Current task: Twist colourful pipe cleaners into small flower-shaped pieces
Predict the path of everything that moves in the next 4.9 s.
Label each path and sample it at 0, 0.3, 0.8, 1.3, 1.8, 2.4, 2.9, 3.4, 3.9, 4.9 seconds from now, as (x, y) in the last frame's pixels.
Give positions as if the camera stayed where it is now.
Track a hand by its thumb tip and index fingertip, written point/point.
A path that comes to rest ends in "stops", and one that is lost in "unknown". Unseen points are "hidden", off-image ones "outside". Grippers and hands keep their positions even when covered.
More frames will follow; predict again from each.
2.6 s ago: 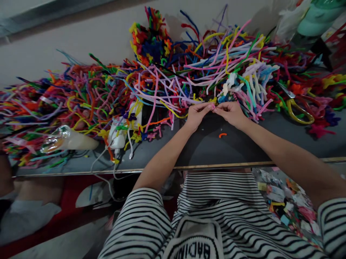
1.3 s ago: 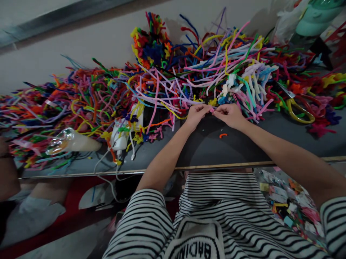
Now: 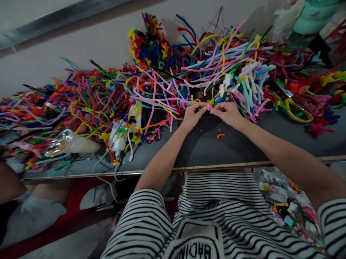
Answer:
small pink pipe cleaner flower: (209, 108) (210, 107) (208, 108) (209, 109) (210, 112) (210, 111) (209, 109) (210, 112) (210, 113) (213, 115)
left hand: (208, 107)/(209, 106) (213, 110)/(212, 109) (210, 106)/(210, 109) (211, 109)/(210, 112) (214, 115)/(212, 114) (212, 111)/(209, 115) (212, 110)/(210, 113) (208, 106)/(209, 108) (210, 109)/(209, 114) (207, 114)/(215, 111)
right hand: (207, 111)/(211, 114) (209, 109)/(213, 114) (210, 112)/(210, 115) (220, 101)/(215, 98) (212, 110)/(209, 111) (211, 114)/(212, 113) (209, 115)/(209, 110) (210, 114)/(224, 120) (207, 115)/(222, 121) (210, 117)/(212, 119)

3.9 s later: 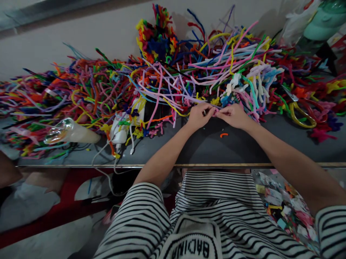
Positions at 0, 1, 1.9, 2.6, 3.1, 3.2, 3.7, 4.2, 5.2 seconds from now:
left hand: (215, 107)/(214, 113) (212, 113)/(220, 110) (216, 115)/(218, 112) (216, 114)/(218, 113) (215, 116)/(214, 118) (216, 115)/(212, 118) (211, 110)/(215, 108) (214, 114)/(212, 115) (214, 109)/(213, 112)
right hand: (213, 113)/(226, 121) (216, 116)/(216, 118) (216, 117)/(217, 120) (216, 117)/(217, 119) (214, 118)/(215, 120) (214, 117)/(215, 121) (214, 112)/(215, 116) (214, 116)/(215, 118) (213, 113)/(214, 115)

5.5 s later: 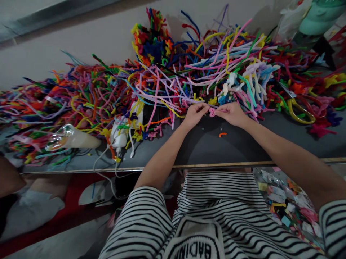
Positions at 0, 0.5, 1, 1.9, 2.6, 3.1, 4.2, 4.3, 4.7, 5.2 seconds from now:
left hand: (211, 106)/(210, 111) (211, 111)/(212, 110) (212, 111)/(212, 113) (213, 108)/(213, 114) (208, 106)/(208, 98) (210, 109)/(209, 101) (211, 109)/(211, 106) stops
right hand: (211, 113)/(213, 115) (212, 113)/(212, 116) (212, 115)/(210, 116) (210, 116)/(210, 117) (212, 110)/(213, 113) (214, 106)/(214, 110) (215, 112)/(219, 114) stops

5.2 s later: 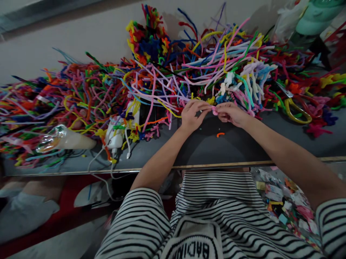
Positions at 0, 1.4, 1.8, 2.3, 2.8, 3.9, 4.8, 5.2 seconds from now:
small pink pipe cleaner flower: (215, 110) (213, 113) (215, 107) (210, 116) (210, 112) (211, 106) stops
left hand: (209, 110)/(208, 104) (209, 110)/(203, 114) (211, 112)/(205, 116) (213, 110)/(210, 113) (212, 105)/(208, 113) (209, 103)/(208, 105) (213, 111)/(215, 105) (213, 110)/(213, 102)
right hand: (212, 111)/(217, 113) (212, 112)/(214, 116) (215, 109)/(216, 112) (209, 115)/(213, 119) (211, 110)/(210, 114) (218, 106)/(212, 103) (214, 107)/(212, 110) (211, 109)/(210, 111)

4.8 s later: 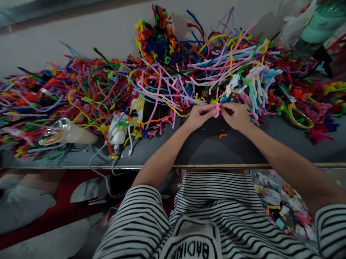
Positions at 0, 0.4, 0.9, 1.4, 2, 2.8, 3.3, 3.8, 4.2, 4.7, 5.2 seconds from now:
small pink pipe cleaner flower: (217, 109) (217, 107) (219, 105) (217, 114) (216, 116) (216, 116) (215, 115) (216, 112) (216, 114) (217, 118) (218, 117)
left hand: (217, 112)/(219, 106) (217, 111)/(218, 103) (215, 110)/(221, 102) (211, 111)/(217, 110) (214, 115)/(213, 116) (213, 114)/(213, 112) (214, 113)/(214, 115) (216, 108)/(216, 112) (212, 112)/(215, 110) (211, 116)/(212, 117) (213, 116)/(212, 119)
right hand: (219, 108)/(216, 111) (215, 110)/(214, 112) (219, 103)/(220, 109) (215, 113)/(218, 117) (217, 118)/(218, 119) (215, 117)/(216, 120) (215, 117)/(217, 119) (215, 112)/(216, 115) (215, 114)/(216, 117) (216, 117)/(216, 119) (216, 117)/(217, 119)

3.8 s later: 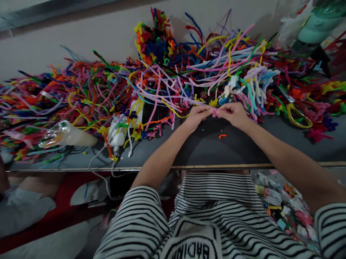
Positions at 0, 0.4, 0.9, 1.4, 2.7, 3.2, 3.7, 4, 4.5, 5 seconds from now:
left hand: (215, 109)/(215, 112) (211, 113)/(214, 110) (211, 116)/(211, 117) (212, 117)/(212, 119) (217, 110)/(213, 117) (216, 110)/(212, 118) (215, 110)/(212, 115) (215, 111)/(212, 115) (217, 112)/(214, 116) (216, 114)/(214, 117)
right hand: (214, 113)/(215, 116) (214, 115)/(216, 118) (215, 118)/(215, 120) (215, 117)/(216, 120) (212, 118)/(217, 121) (212, 117)/(216, 119) (213, 115)/(215, 119) (213, 115)/(214, 119) (211, 118)/(216, 122) (210, 119)/(214, 121)

